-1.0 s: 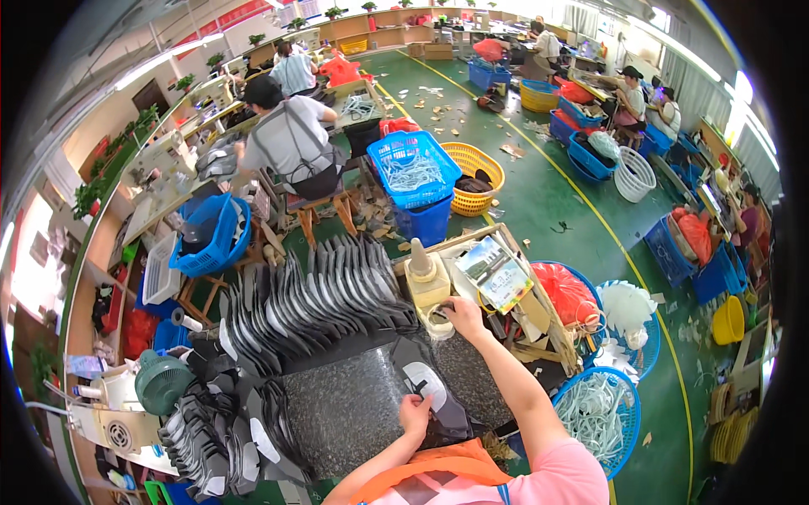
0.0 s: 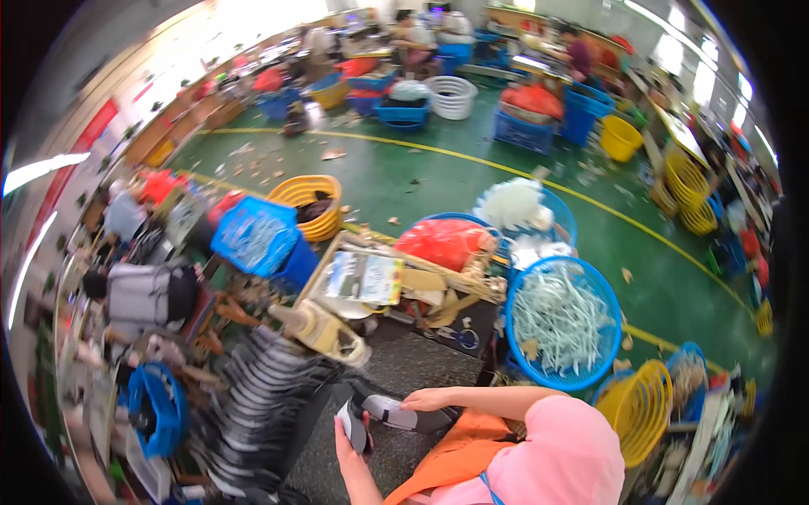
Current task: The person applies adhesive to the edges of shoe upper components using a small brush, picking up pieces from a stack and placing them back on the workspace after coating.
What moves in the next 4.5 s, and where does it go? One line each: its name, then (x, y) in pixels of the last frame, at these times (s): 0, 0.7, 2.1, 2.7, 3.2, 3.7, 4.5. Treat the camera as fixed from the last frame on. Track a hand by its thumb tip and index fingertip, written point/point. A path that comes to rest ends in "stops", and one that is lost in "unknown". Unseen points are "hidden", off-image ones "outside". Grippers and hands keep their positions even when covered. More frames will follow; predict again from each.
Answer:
small glue brush: (353, 348) (353, 325) (352, 352) (377, 349) (392, 390) (431, 407) (344, 340)
black and grey shoe upper: (353, 424) (337, 426) (346, 442) (362, 417) (387, 413) (386, 414) (269, 496)
left hand: (337, 418)/(351, 413) (349, 437)/(338, 425) (357, 448)/(341, 438) (376, 425)/(366, 417) (402, 423)/(404, 418) (398, 425)/(400, 419) (289, 502)/(274, 495)
right hand: (401, 407)/(402, 408) (354, 343)/(360, 316) (368, 357)/(366, 356) (381, 342)/(377, 340) (398, 389)/(389, 388) (435, 406)/(427, 405) (353, 321)/(364, 299)

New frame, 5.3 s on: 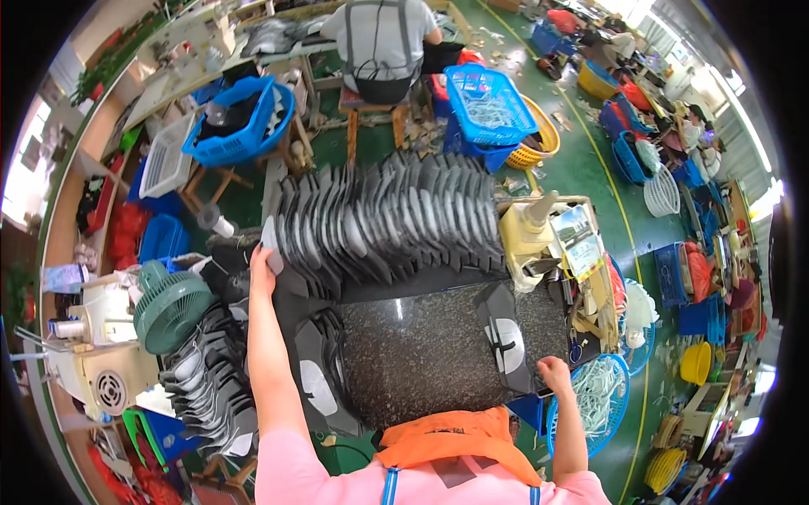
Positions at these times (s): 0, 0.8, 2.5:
left hand: (268, 249)/(265, 238) (495, 358)/(482, 353) (487, 361)/(481, 343)
right hand: (541, 364)/(543, 362) (511, 362)/(513, 358) (536, 263)/(536, 254)

